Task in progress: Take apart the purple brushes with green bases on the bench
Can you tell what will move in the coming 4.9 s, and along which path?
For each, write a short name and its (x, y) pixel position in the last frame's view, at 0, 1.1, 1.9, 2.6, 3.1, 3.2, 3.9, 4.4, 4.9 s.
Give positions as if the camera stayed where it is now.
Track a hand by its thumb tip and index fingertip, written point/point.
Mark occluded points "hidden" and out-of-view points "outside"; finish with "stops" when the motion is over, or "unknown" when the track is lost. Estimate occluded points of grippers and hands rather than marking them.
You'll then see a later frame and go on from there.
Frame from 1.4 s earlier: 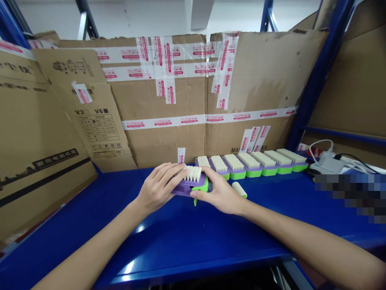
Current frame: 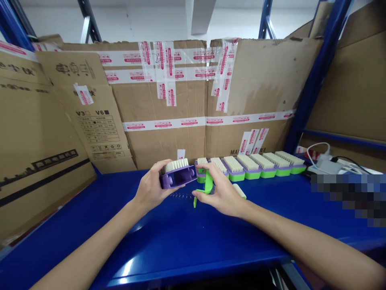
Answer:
purple brush body with white bristles: (178, 174) (171, 182) (179, 173) (180, 171) (181, 172) (181, 171) (165, 170) (163, 169) (162, 169)
left hand: (182, 183)/(169, 161) (176, 182)/(169, 166) (182, 183)/(172, 160) (183, 185)/(171, 161) (185, 185)/(175, 164) (184, 181)/(175, 164) (164, 157)/(170, 163) (154, 156)/(164, 160) unknown
right hand: (194, 192)/(195, 170) (192, 199)/(193, 171) (191, 201)/(191, 173) (192, 200)/(191, 171) (191, 199)/(192, 172) (190, 200)/(191, 173) (189, 205)/(190, 180) (191, 206)/(190, 182) (198, 205)/(193, 176)

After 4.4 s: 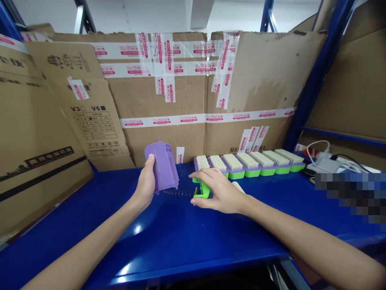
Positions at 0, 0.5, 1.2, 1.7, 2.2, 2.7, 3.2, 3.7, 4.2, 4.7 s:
purple brush body with white bristles: (162, 166) (161, 166) (158, 166) (159, 168) (167, 167) (167, 166) (166, 166) (164, 164) (170, 169) (179, 182)
green plastic end cap: (202, 188) (204, 186) (205, 199) (206, 199) (201, 198) (204, 207) (205, 195) (201, 189) (201, 197) (201, 197)
right hand: (191, 203)/(190, 179) (197, 203)/(192, 174) (198, 219)/(198, 195) (202, 217)/(200, 196) (203, 213)/(196, 187) (203, 226)/(196, 201) (204, 213)/(197, 187) (200, 202)/(196, 180) (196, 194)/(192, 173) (195, 200)/(189, 179)

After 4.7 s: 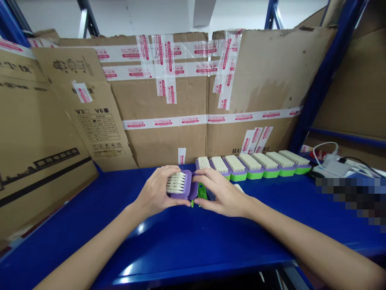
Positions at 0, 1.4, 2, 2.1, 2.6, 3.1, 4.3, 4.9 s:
purple brush body with white bristles: (180, 184) (187, 183) (188, 180) (188, 180) (189, 190) (187, 220) (194, 210) (195, 206)
left hand: (190, 206)/(181, 172) (187, 203)/(181, 166) (178, 176)/(177, 175) (178, 175)/(176, 176) (180, 187)/(171, 185) (184, 213)/(172, 199) (189, 217)/(187, 198) (191, 206)/(186, 198)
right hand: (195, 203)/(190, 182) (198, 197)/(196, 169) (201, 187)/(202, 165) (201, 187)/(201, 165) (198, 187)/(203, 180) (195, 221)/(207, 207) (198, 216)/(209, 203) (195, 214)/(197, 193)

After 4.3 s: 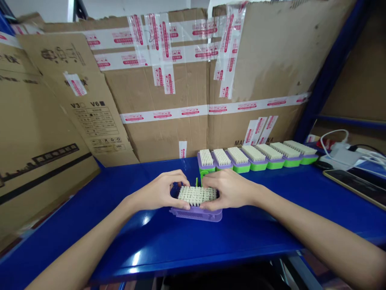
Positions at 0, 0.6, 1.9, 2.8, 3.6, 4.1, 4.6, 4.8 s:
left hand: (191, 209)/(189, 190) (193, 198)/(187, 191) (195, 201)/(193, 190) (197, 203)/(193, 188) (201, 198)/(188, 196) (200, 199)/(188, 198) stops
right hand: (201, 208)/(211, 195) (198, 206)/(198, 185) (197, 199)/(197, 186) (197, 196)/(196, 188) (199, 192)/(202, 191) (197, 207)/(211, 194) (198, 205)/(214, 194) (198, 203)/(214, 195)

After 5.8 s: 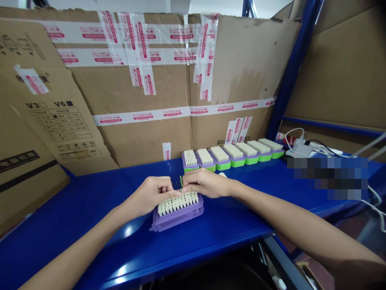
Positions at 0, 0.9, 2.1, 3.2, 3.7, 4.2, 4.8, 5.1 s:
purple brush body with white bristles: (178, 210) (181, 209) (174, 211) (145, 156) (137, 175) (139, 177) (137, 179) (133, 179)
left hand: (182, 192)/(166, 200) (180, 204)/(194, 192) (178, 222)/(183, 192) (148, 166)/(146, 143) (132, 182)/(142, 166) (132, 178)/(146, 171) (147, 170)/(139, 167) (141, 174)/(138, 167)
right hand: (182, 191)/(191, 193) (187, 177)/(188, 182) (190, 185)/(190, 186) (186, 183)/(186, 182) (186, 186)/(187, 188) stops

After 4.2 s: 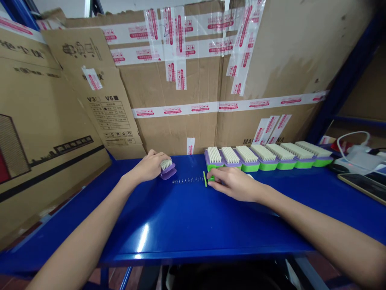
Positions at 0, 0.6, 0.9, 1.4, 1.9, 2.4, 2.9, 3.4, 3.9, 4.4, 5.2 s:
green plastic end cap: (211, 176) (210, 175) (210, 176) (205, 177) (207, 177) (207, 177) (208, 177) (208, 177) (207, 176) (203, 178) (202, 178)
left hand: (159, 167)/(171, 163) (173, 162)/(165, 158) (167, 164)/(165, 158) (165, 157)/(159, 157) (164, 160)/(167, 156) (188, 170)/(190, 167) (183, 164)/(183, 163) (196, 180)/(198, 171) (196, 188)/(197, 177) (200, 188)/(199, 175) (206, 191)/(198, 172)
right hand: (210, 183)/(210, 184) (210, 184)/(211, 184) (210, 184)/(210, 184) (210, 184)/(213, 186) (209, 186)/(211, 179) (211, 185)/(212, 181) (211, 186)/(213, 178) (211, 186)/(214, 178) (213, 179)/(214, 181) (211, 181)/(209, 185) (210, 181)/(207, 183)

